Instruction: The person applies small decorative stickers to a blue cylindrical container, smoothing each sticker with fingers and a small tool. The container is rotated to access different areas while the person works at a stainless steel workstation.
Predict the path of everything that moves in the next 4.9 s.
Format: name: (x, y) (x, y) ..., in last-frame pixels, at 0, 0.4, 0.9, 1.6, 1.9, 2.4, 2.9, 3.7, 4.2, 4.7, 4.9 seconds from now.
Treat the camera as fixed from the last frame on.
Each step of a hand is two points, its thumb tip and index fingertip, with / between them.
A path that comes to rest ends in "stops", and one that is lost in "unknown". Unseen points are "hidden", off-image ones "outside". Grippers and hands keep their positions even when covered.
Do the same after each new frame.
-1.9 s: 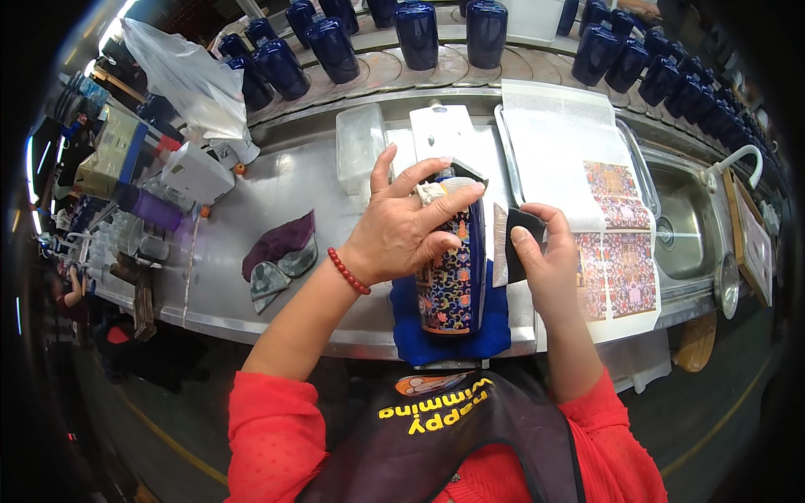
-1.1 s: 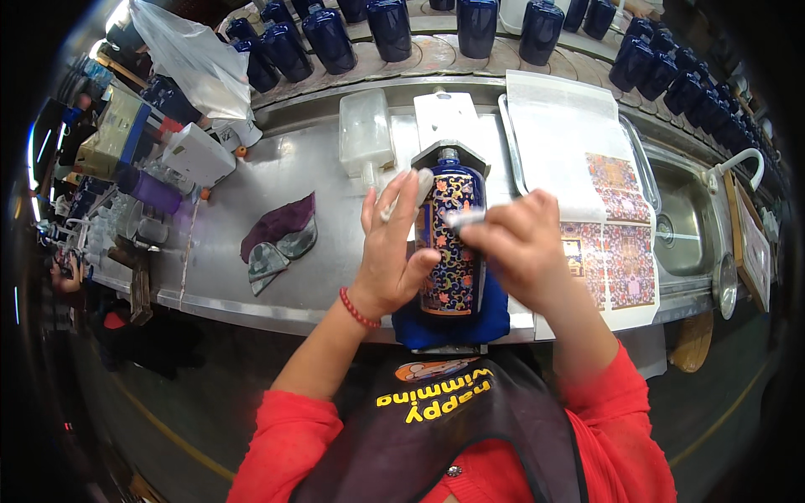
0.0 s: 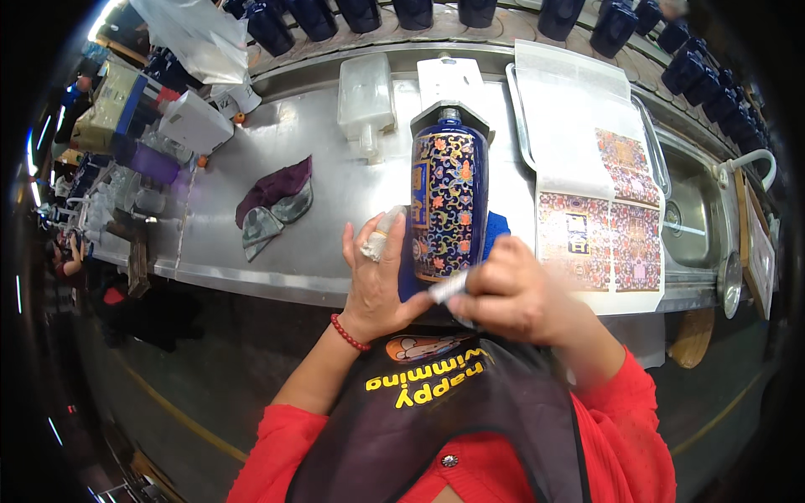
black scraper with pale edge: (454, 288) (505, 232) (460, 317) (477, 207) (472, 291) (534, 233) (524, 245) (500, 227) (495, 215) (517, 235) (518, 237)
left hand: (448, 292)/(408, 211) (451, 280)/(418, 206) (460, 274)/(403, 195) (466, 286)/(413, 197) (466, 289)/(411, 204) (467, 293)/(409, 196) (468, 272)/(404, 195) (458, 272)/(408, 196) (448, 265)/(407, 196) (462, 259)/(405, 191) (474, 280)/(405, 194)
right hand: (473, 304)/(465, 292) (490, 245)/(488, 219) (479, 295)/(466, 285) (468, 186)/(466, 171) (481, 247)/(470, 232) (542, 219)/(532, 213) (532, 227)/(523, 218) (505, 213)/(511, 165) (498, 199)/(498, 159) (521, 224)/(524, 186) (521, 226)/(527, 187)

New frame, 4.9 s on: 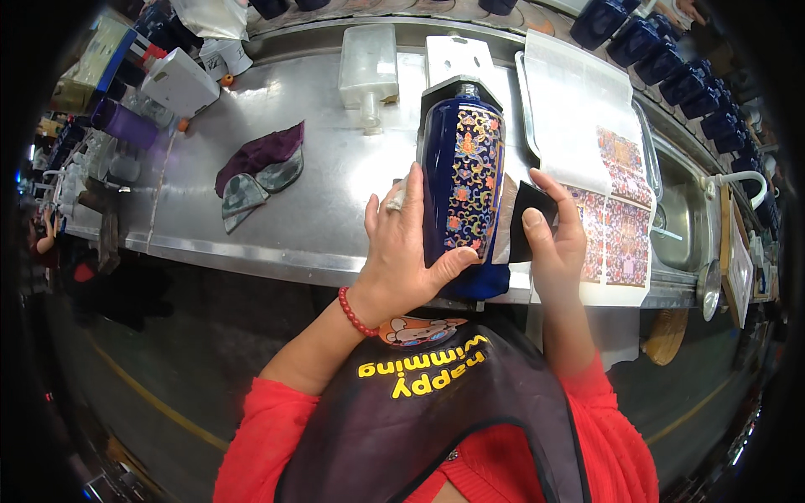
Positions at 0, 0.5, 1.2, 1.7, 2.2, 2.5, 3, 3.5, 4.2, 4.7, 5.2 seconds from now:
black scraper with pale edge: (523, 221) (518, 218) (517, 216) (521, 217) (522, 214) (525, 214) (500, 163) (485, 193) (509, 231) (507, 224) hidden
left hand: (478, 262)/(409, 168) (487, 285)/(454, 180) (499, 249)/(450, 128) (499, 205)/(444, 103) (474, 180)/(426, 103) (469, 211)/(439, 112) (450, 267)/(417, 173) (462, 258)/(424, 172) (469, 264)/(425, 170) (464, 265)/(421, 173) (450, 263)/(416, 173)
right hand: (528, 211)/(536, 173) (521, 211)/(528, 171) (522, 208)/(528, 173) (525, 209)/(533, 175) (531, 208)/(538, 177) (535, 204)/(539, 178) (508, 199)/(502, 170) (491, 218)/(479, 183) (512, 215)/(517, 195) (492, 214)/(502, 183) (648, 196)/(636, 173)

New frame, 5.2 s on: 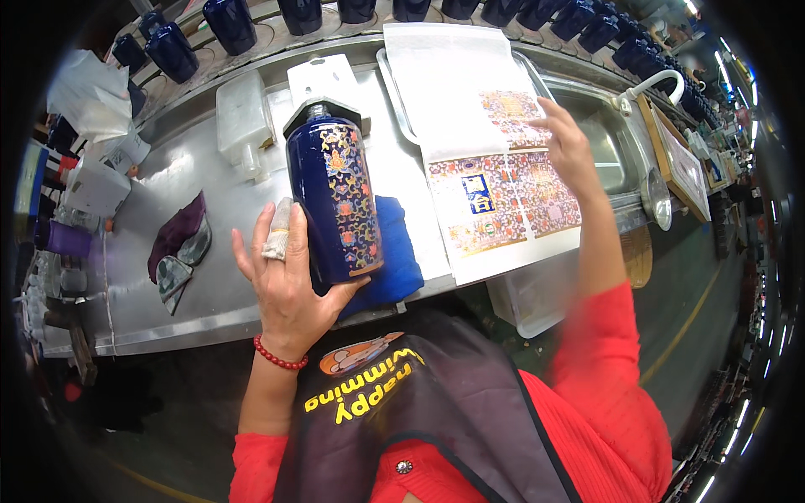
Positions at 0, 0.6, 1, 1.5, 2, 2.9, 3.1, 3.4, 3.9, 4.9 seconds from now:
blue bottle with floral decoration: (335, 199) (324, 211) (325, 215) (324, 211) (324, 210) (325, 212) (326, 210) (329, 205) (340, 206) (333, 198)
floral patterned sticker: (516, 119) (516, 119) (516, 119) (516, 119) (517, 119) (518, 115) (519, 108) (521, 91) (443, 82) (150, 18)
left hand: (361, 277)/(294, 208) (360, 285)/(282, 221) (353, 289)/(284, 224) (352, 288)/(283, 224) (354, 287)/(283, 223) (351, 285)/(284, 222) (351, 284)/(285, 221) (359, 284)/(289, 215) (368, 282)/(296, 209) (359, 283)/(294, 182)
right hand: (551, 137)/(530, 119) (517, 102)/(517, 98) (511, 94)/(508, 91) (518, 102)/(507, 89) (518, 107)/(515, 93) (521, 99)/(524, 94) (523, 86)/(525, 81) (518, 66)/(523, 61) (475, 71)/(480, 73) (460, 51)/(476, 36)

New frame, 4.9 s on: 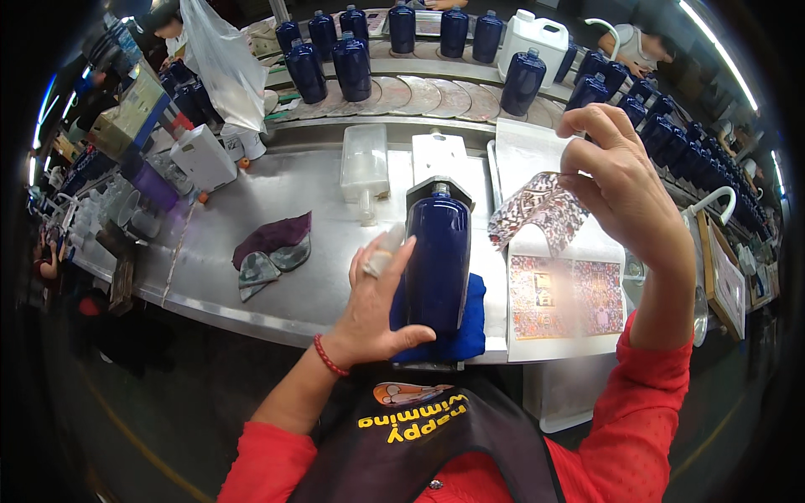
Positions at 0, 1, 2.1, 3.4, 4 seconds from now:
floral patterned sticker: (538, 211) (437, 278) (439, 269) stops
left hand: (440, 334)/(413, 239) (411, 237)/(406, 244) (437, 296)/(417, 225) (439, 323)/(428, 252) (439, 290)/(419, 217)
right hand: (564, 177)/(577, 170) (463, 229)/(477, 224) (457, 276)/(468, 219) (455, 315)/(465, 243) (453, 302)/(468, 225)

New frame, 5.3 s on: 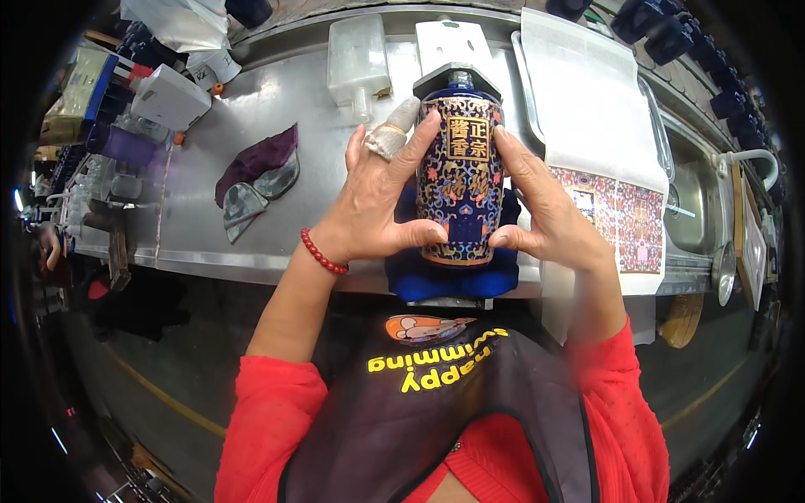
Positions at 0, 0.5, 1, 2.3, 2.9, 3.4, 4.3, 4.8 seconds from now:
floral patterned sticker: (462, 180) (461, 180) (460, 183) (462, 179) (468, 179) (478, 177) stops
left hand: (448, 246)/(437, 122) (446, 248)/(433, 120) (445, 249)/(433, 125) (443, 246)/(423, 114) (447, 273)/(402, 150) (464, 268)/(406, 175) (466, 250)/(454, 185) (471, 255)/(456, 188)
right hand: (484, 251)/(496, 132) (487, 262)/(497, 134) (488, 262)/(499, 134) (490, 261)/(503, 121) (501, 271)/(527, 136) (504, 215)/(520, 123) (483, 175)/(464, 107) (476, 161)/(456, 102)

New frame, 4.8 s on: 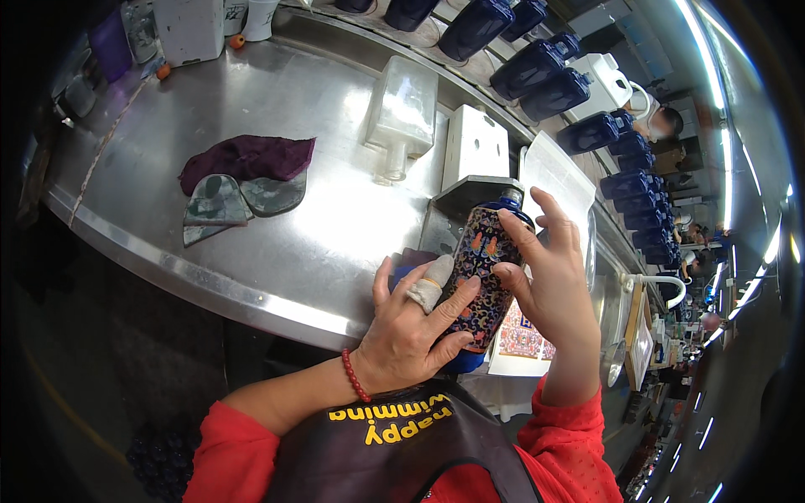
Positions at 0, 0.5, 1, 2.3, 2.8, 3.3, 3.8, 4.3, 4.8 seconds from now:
blue bottle with floral decoration: (485, 275) (486, 274) (485, 273) (485, 272) (485, 269) (484, 270) (475, 270) (464, 265) (469, 266)
floral patterned sticker: (498, 280) (497, 279) (496, 280) (494, 277) (494, 274) (492, 277) (465, 271) (454, 266) (459, 267)
left hand: (471, 341)/(474, 283) (470, 340)/(473, 283) (466, 354)/(455, 270) (446, 372)/(449, 309) (433, 368)/(454, 334) (449, 349)/(483, 303) (438, 339)/(456, 267) (432, 339)/(439, 259) (432, 335)/(463, 274)
right hand: (496, 267)/(506, 216) (504, 265)/(507, 213) (504, 281)/(517, 226) (469, 336)/(494, 271) (462, 339)/(499, 269) (458, 359)/(519, 276) (457, 339)/(525, 289) (455, 349)/(503, 307) (446, 369)/(464, 342)

